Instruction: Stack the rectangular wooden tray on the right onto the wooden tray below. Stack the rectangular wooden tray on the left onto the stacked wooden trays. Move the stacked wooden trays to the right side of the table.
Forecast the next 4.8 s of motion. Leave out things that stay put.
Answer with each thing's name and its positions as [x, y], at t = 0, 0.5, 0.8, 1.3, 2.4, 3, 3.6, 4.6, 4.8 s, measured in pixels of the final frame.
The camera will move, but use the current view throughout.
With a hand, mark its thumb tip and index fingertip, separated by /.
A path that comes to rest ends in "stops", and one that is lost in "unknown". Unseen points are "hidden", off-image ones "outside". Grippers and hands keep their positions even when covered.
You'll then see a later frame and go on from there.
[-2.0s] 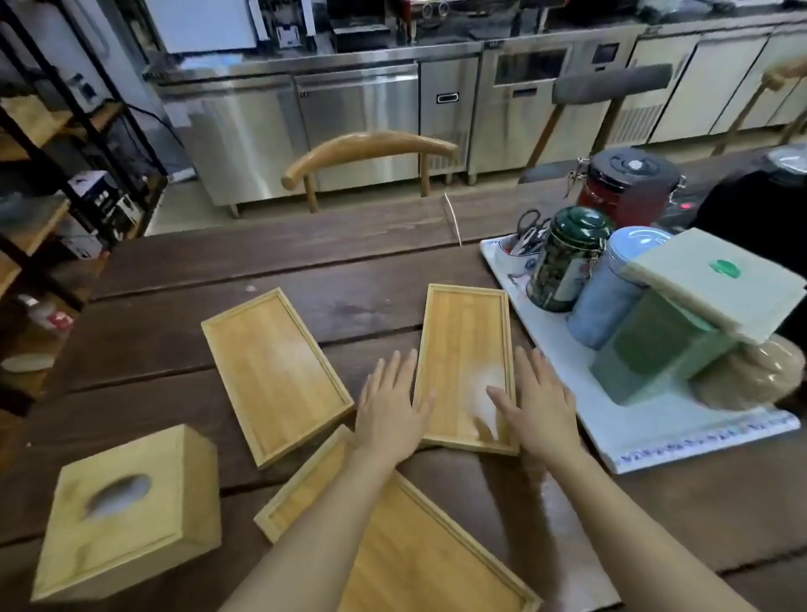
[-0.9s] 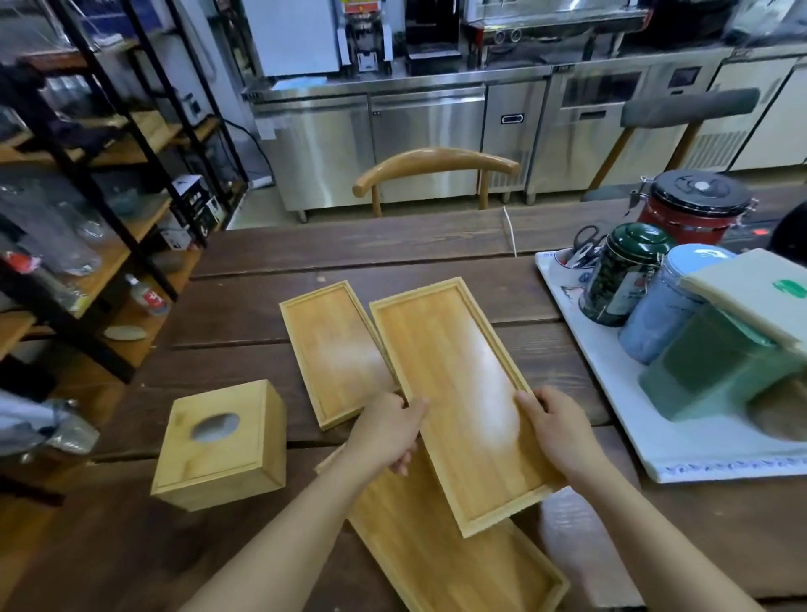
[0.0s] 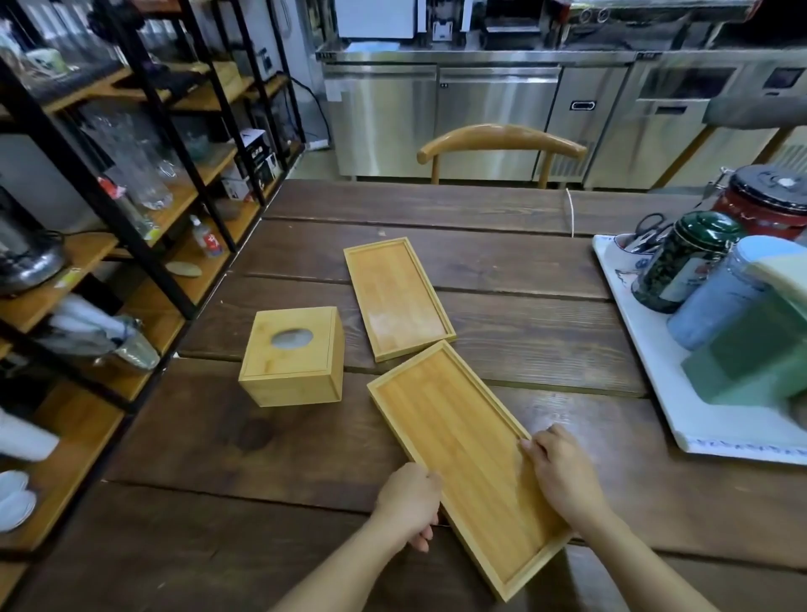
rectangular wooden tray: [469, 461] [477, 465] [477, 465] [477, 465] [477, 465] [462, 464] [544, 390] [579, 353] [583, 349]
rectangular wooden tray: [398, 297] [398, 297] [396, 294] [399, 279] [472, 454] [470, 447] [556, 364] [596, 322] [597, 319]
rectangular wooden tray: [460, 475] [460, 475] [460, 475] [460, 475] [460, 475] [458, 472] [542, 399] [574, 365] [578, 361]
left hand: [435, 470]/[434, 500] [389, 329]/[375, 328] [379, 322]/[373, 325] [376, 300]/[372, 300] [409, 427]/[412, 466] [441, 459]/[427, 457] [522, 356]/[507, 367] [579, 365]/[549, 334] [583, 362]/[552, 330]
right hand: [523, 437]/[528, 460] [480, 351]/[486, 350] [424, 317]/[436, 307] [436, 278]/[434, 290] [551, 455]/[539, 466] [534, 449]/[542, 468] [613, 381]/[619, 399] [645, 377]/[649, 337] [649, 372]/[648, 332]

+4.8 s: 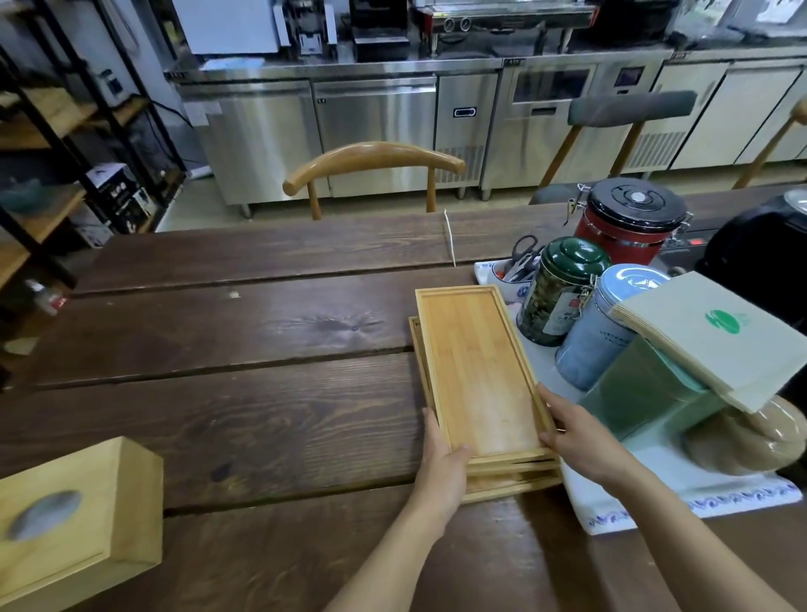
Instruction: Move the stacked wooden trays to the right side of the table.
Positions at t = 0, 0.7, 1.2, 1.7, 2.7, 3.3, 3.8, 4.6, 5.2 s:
rectangular wooden tray: [482, 372] [480, 381] [477, 383] [478, 380] [475, 387] [478, 391] [479, 398] [481, 391] [484, 379]
left hand: [468, 439]/[433, 398] [489, 511]/[451, 424] [472, 497]/[458, 462] [469, 488]/[458, 450] [457, 501]/[453, 453] [427, 385]/[404, 373] [430, 349]/[418, 330] [455, 401]/[428, 374] [394, 410]/[372, 376]
right hand: [540, 433]/[535, 380] [529, 460]/[524, 421] [547, 480]/[551, 466] [544, 477]/[551, 462] [552, 484]/[553, 470] [543, 490]/[544, 442] [522, 378]/[513, 363] [533, 412]/[530, 388] [513, 419]/[531, 378]

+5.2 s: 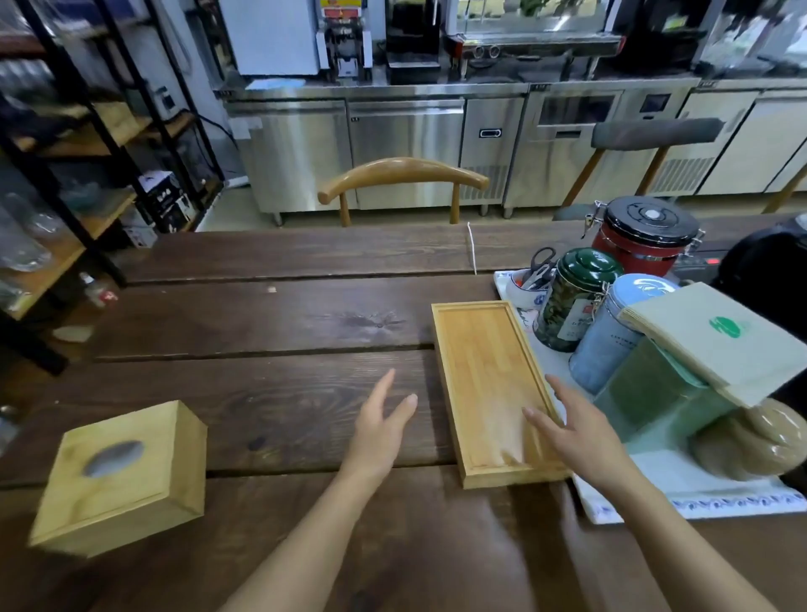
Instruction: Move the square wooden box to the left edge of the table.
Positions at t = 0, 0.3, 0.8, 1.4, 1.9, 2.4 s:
square wooden tissue box: [122, 476] [122, 476] [122, 476] [60, 517] outside outside
left hand: [413, 391]/[394, 363] [241, 402]/[216, 361] [63, 503]/[36, 471] outside outside outside
right hand: [523, 407]/[541, 372] [362, 407]/[383, 355] [99, 496]/[129, 431] [16, 594]/[43, 511] outside outside

